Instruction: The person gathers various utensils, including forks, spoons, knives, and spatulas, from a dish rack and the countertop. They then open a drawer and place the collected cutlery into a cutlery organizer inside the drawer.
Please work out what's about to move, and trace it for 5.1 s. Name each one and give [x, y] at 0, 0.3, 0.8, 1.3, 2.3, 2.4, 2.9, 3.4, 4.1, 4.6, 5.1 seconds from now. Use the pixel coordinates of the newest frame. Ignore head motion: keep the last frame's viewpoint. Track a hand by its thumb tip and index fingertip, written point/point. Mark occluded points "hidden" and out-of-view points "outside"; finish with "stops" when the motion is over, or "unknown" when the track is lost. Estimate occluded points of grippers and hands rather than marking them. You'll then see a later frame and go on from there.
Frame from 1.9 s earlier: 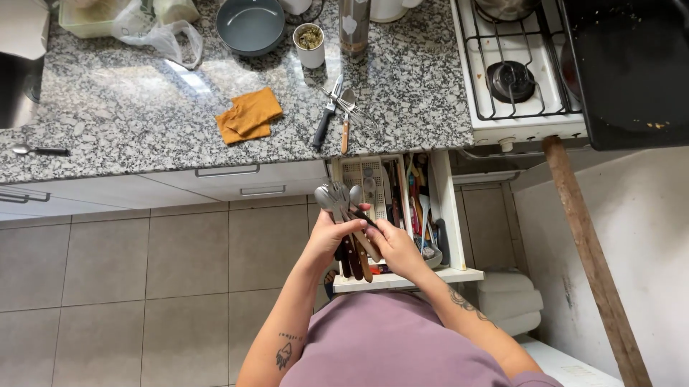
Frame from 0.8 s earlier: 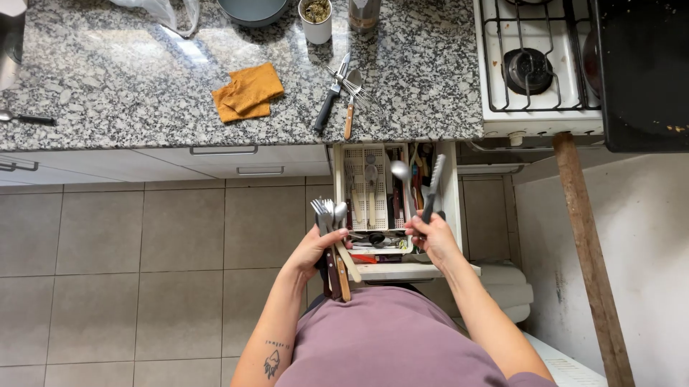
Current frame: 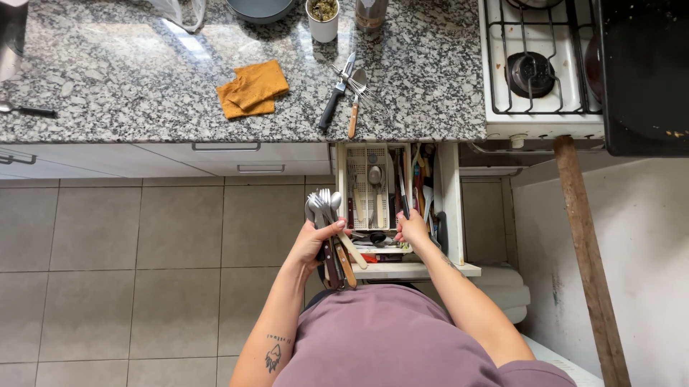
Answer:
bunch of cutlery: [331, 236] [341, 231] [343, 222] [325, 226] [344, 218] [346, 219] [343, 219] [346, 208] [356, 211] [340, 225] [324, 249]
fork with cream handle: hidden hidden [396, 183] [353, 200] hidden hidden hidden hidden hidden hidden hidden
metal pizza cutter: hidden hidden hidden hidden hidden hidden hidden hidden hidden [336, 214] [317, 239]
left hand: [346, 225]/[337, 218] [361, 220]/[346, 210] [358, 213]/[340, 201] [341, 222]/[323, 204] [360, 218]/[341, 197] [362, 218]/[343, 197] [361, 215]/[352, 201] [362, 202]/[345, 189] [372, 212]/[355, 197] [356, 218]/[340, 211] [326, 235]/[323, 233]
right hand: [401, 212]/[397, 214] [391, 204]/[399, 199] [390, 211]/[390, 203] [359, 203]/[359, 204] [362, 209]/[362, 215] [356, 204]/[358, 214] [392, 186]/[387, 193] [368, 234]/[371, 233] [407, 215]/[408, 218] [393, 203]/[396, 203] [367, 222]/[373, 225]

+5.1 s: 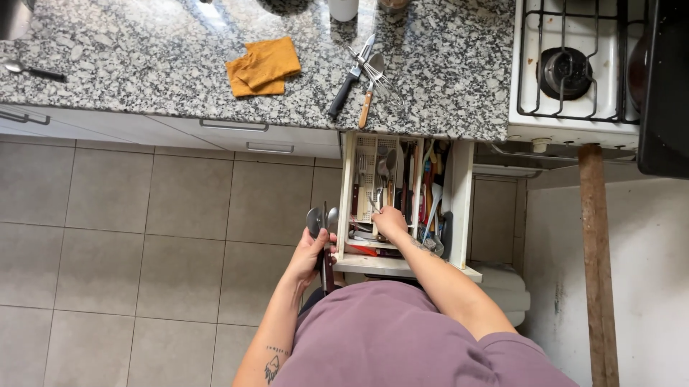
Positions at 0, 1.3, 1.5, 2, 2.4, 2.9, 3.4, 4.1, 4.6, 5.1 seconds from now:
bunch of cutlery: [323, 243] [337, 215] [335, 216] [345, 220] [332, 217] [347, 225] [328, 233] [358, 220] hidden hidden
metal pizza cutter: [317, 232] [332, 204] [329, 205] [344, 209] [331, 205] [354, 201] [418, 180] [408, 179] [408, 179] hidden
left hand: [326, 229]/[324, 227] [354, 209]/[339, 198] [351, 212]/[338, 199] [355, 213]/[350, 201] [344, 223]/[335, 198] [357, 215]/[350, 194] [333, 226]/[334, 208] [361, 218]/[357, 202] [349, 274]/[355, 255] [339, 272]/[347, 259]
right hand: [370, 218]/[376, 221] [385, 218]/[391, 218] [402, 207]/[410, 204] [357, 222]/[362, 213] [393, 240]/[396, 232] [357, 232]/[360, 230] [410, 201]/[419, 199] [363, 233]/[366, 225] [378, 214]/[381, 209] [376, 275]/[377, 252]

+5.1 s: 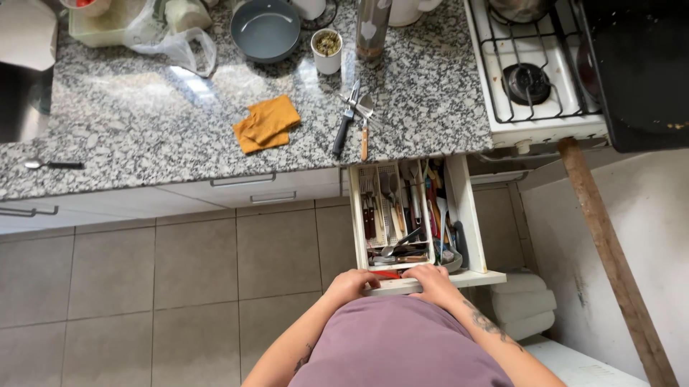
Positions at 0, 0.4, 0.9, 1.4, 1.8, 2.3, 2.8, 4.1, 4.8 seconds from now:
spoon with wooden handle: [365, 129] [365, 129] [368, 143] [358, 197] [355, 226] [407, 234] [397, 244] [404, 206] [391, 202]
small wire whisk: [361, 110] [361, 110] [373, 104] [392, 98] stops
left hand: [371, 301]/[375, 286] [369, 168]/[364, 161] [366, 161]/[359, 160] [367, 208]/[360, 212] [366, 246]/[363, 244] [364, 305]/[363, 291] [357, 311]/[357, 299] [369, 305]/[370, 294] [369, 299]/[369, 289]
right hand: [408, 295]/[403, 273] [398, 186]/[397, 175] [394, 126]/[388, 107] [399, 113]/[405, 91] [373, 224]/[368, 220] [419, 240]/[418, 235] [407, 246]/[406, 241] [405, 228]/[408, 209] [451, 232]/[457, 230]

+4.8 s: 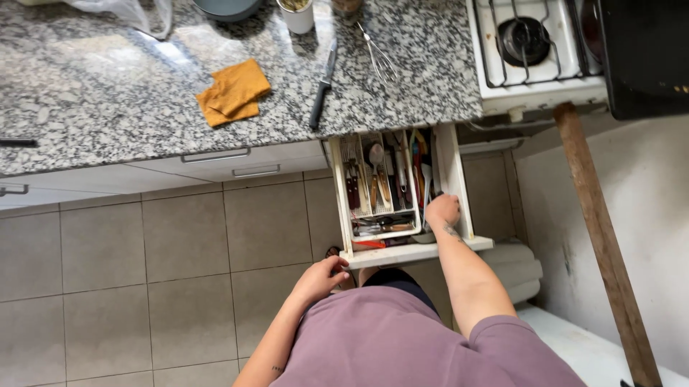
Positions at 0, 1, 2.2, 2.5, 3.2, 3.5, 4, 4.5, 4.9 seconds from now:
small wire whisk: [378, 57] [378, 57] [378, 57] [378, 57] [378, 57] [376, 62] [429, 185] hidden hidden
small black-handled knife: [324, 84] [324, 84] [435, 193] [431, 192] hidden hidden hidden hidden hidden
large chef's knife: [437, 191] [432, 66] stops
left hand: [346, 277]/[347, 266] [343, 259]/[344, 250] [342, 275]/[345, 266] [342, 280]/[344, 269] [344, 267]/[346, 257] [345, 268]/[348, 258] [340, 259]/[349, 250] [339, 237]/[344, 231] [339, 222]/[336, 212]
right hand: [437, 204]/[443, 202] [438, 109]/[451, 87] [434, 208]/[438, 190] [433, 215]/[437, 192] [390, 142]/[394, 122] [376, 99]/[381, 84] [431, 197]/[438, 200] [423, 171]/[426, 161] [398, 176]/[398, 164]

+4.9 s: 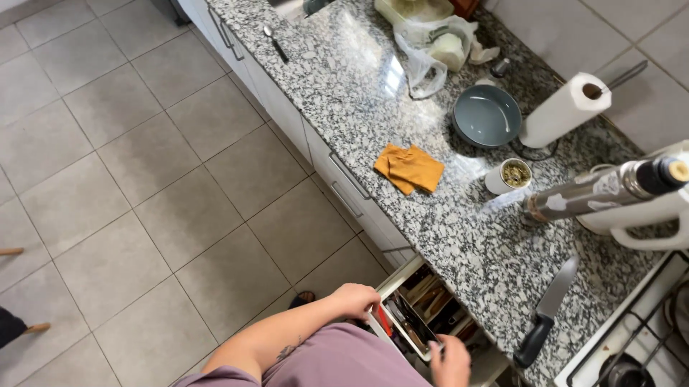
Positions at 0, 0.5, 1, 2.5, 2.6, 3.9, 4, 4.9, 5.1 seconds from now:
left hand: [365, 320]/[372, 311] [271, 278]/[274, 272] [188, 195]/[192, 194] outside outside outside outside outside outside
right hand: [434, 343]/[443, 335] [373, 327]/[380, 321] unknown

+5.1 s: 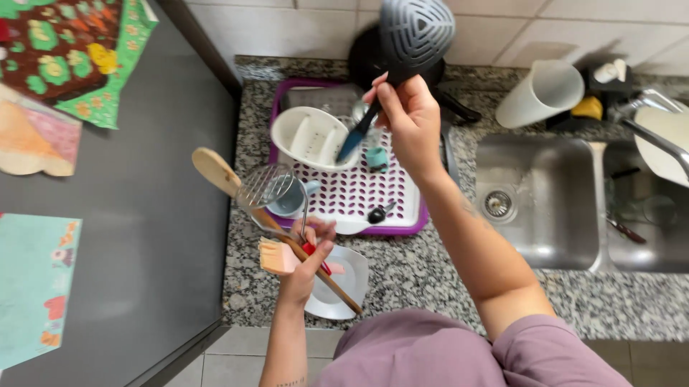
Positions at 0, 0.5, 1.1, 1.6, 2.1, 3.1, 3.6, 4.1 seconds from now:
long wooden spoon: [273, 228] [323, 254] [354, 258] [368, 248] [405, 254] outside outside outside
pink silicone brush: [296, 261] [329, 279] [356, 271] [378, 271] [410, 277] outside outside outside
potato masher with red handle: [286, 215] [331, 214] [358, 221] [367, 226] [411, 231] outside outside outside
black slotted spoon with blue handle: [390, 81] [313, 220] [333, 225] [347, 214] [390, 215] outside outside outside
black measuring scoop: [379, 214] [378, 213] [385, 223] [380, 249] [409, 266] outside outside outside
gray slotted spatula: [451, 159] [451, 159] [451, 159] [450, 146] [509, 228] outside outside outside
left hand: [337, 241]/[316, 246] [370, 268]/[353, 245] [397, 263]/[377, 249] [414, 263]/[387, 254] [451, 287]/[425, 271] outside outside outside
right hand: [375, 90]/[372, 90] [384, 210]/[379, 202] [392, 240]/[392, 224] [451, 194]/[467, 171] [542, 283]/[542, 262] outside outside outside

